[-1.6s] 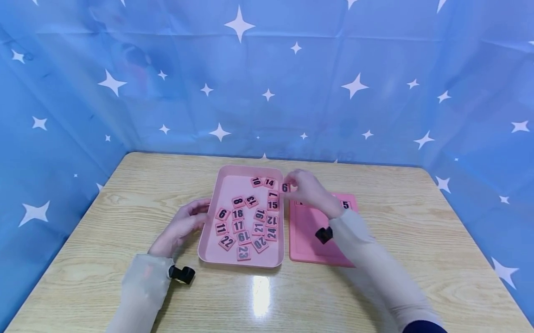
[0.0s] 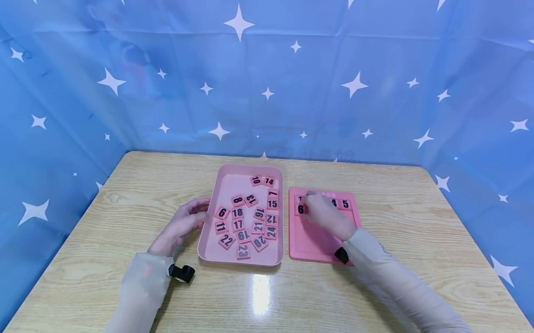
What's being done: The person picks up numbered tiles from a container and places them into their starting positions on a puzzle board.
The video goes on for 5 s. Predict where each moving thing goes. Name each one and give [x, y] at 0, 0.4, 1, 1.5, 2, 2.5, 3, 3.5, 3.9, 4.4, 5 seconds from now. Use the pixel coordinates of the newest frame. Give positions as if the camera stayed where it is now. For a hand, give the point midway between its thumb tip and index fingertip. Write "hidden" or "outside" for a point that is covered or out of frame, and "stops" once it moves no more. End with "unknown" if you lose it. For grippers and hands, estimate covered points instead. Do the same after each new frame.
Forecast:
pink number 7 tile: [273, 193] [273, 193] hidden hidden hidden [262, 190] [263, 191] [276, 186] [308, 201] [316, 214] [314, 214]
right hand: [310, 213] [307, 207] [270, 190] [272, 193] [269, 191] [263, 191] [269, 195] [281, 192] [315, 205] [327, 219] [326, 220]

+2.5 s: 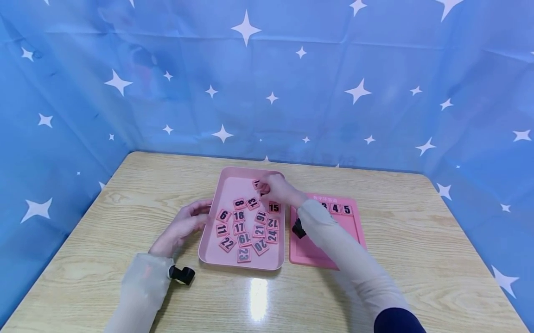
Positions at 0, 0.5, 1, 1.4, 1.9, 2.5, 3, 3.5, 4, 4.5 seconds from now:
pink number 7 tile: [264, 193] [265, 194] [278, 189] [310, 205] [317, 218] [315, 218] stops
right hand: [265, 194] [271, 199] [283, 195] [317, 209] [329, 224] [327, 225] [325, 222] [314, 204] [255, 189] [245, 200]

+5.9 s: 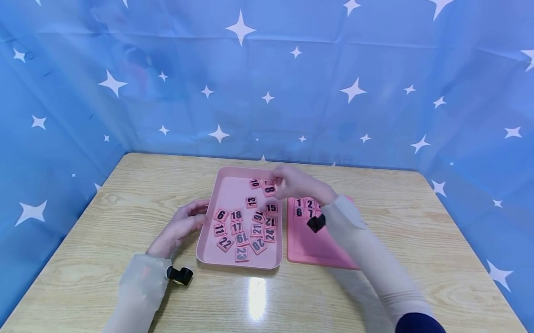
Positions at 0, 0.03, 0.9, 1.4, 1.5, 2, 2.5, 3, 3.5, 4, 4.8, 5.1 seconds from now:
pink number 8 tile: [270, 190] [273, 191] [319, 226] [319, 227] [319, 227] [323, 224] [322, 216] stops
right hand: [277, 193] [281, 194] [328, 229] [327, 230] [327, 232] [332, 228] [333, 221] [331, 216] [259, 194] [231, 210] [228, 219] [227, 217]

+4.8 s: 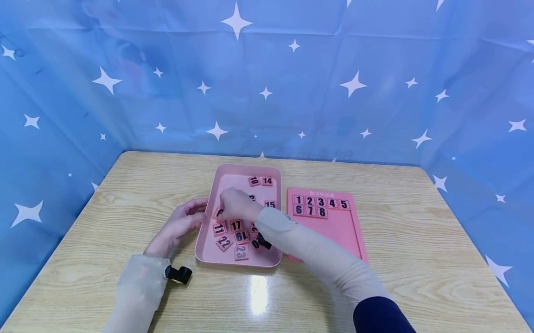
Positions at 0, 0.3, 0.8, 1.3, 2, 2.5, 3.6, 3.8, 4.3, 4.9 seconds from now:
pink number 9 tile: [219, 213] [220, 211] [248, 192] [313, 204] [340, 221] [341, 222] [338, 220] [339, 220] [334, 215] [334, 212]
right hand: [227, 217] [226, 215] [256, 199] [319, 209] [348, 224] [348, 227] [347, 224] [349, 226] [348, 223] [346, 218]

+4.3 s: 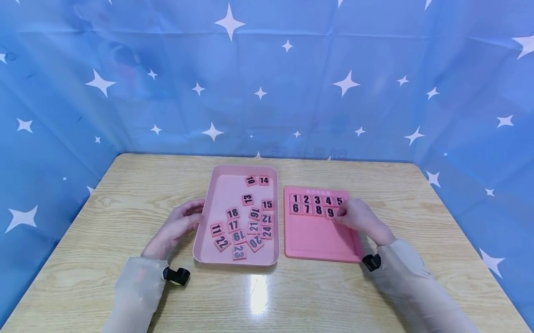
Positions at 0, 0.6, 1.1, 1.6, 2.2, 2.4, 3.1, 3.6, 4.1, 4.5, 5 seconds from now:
pink number 10 tile: [251, 180] [251, 180] [251, 180] [251, 180] [249, 181] [250, 181] [249, 183] [250, 182] [274, 174] [309, 184] [340, 208]
right hand: [343, 220] [342, 215] [286, 180] [255, 176] [255, 179] [256, 179] [259, 185] [258, 185] [282, 179] [318, 186] [348, 210]

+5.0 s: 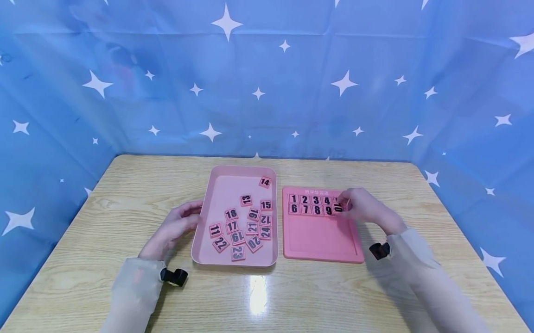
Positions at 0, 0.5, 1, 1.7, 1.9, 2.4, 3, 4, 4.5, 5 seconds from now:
pink number 10 tile: [338, 208] [341, 225] [340, 226] [341, 225] [343, 224] [343, 225] [342, 220] [340, 211] stops
right hand: [346, 210] [350, 226] [350, 231] [349, 228] [350, 228] [350, 229] [346, 224] [352, 215] [343, 209] [262, 202]

